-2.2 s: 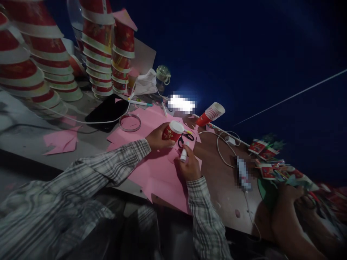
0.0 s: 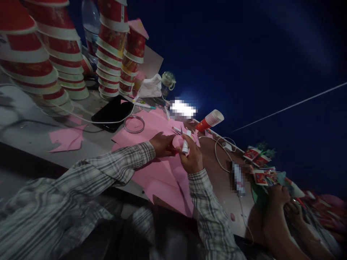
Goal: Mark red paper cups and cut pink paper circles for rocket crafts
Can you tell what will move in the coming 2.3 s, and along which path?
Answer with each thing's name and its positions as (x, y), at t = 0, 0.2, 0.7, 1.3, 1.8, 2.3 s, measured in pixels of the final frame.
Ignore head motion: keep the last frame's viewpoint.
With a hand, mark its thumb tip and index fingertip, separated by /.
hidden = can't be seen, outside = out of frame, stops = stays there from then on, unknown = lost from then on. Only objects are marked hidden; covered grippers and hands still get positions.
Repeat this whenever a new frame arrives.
red paper cup: (172, 145) (172, 145) (172, 145) (172, 143) (172, 138) (157, 125)
white glue tube: (186, 144) (186, 143) (186, 142) (203, 148) (198, 148) (192, 148)
small pink paper cone: (178, 142) (178, 142) (178, 141) (178, 139) (176, 132) (162, 116)
left hand: (175, 155)/(177, 140) (175, 154)/(177, 140) (174, 155)/(177, 140) (175, 151)/(176, 137) (173, 147)/(174, 133) (160, 133)/(158, 118)
right hand: (178, 146)/(181, 134) (178, 146)/(182, 133) (178, 144)/(183, 132) (196, 146)/(203, 140) (190, 146)/(197, 140) (185, 147)/(191, 140)

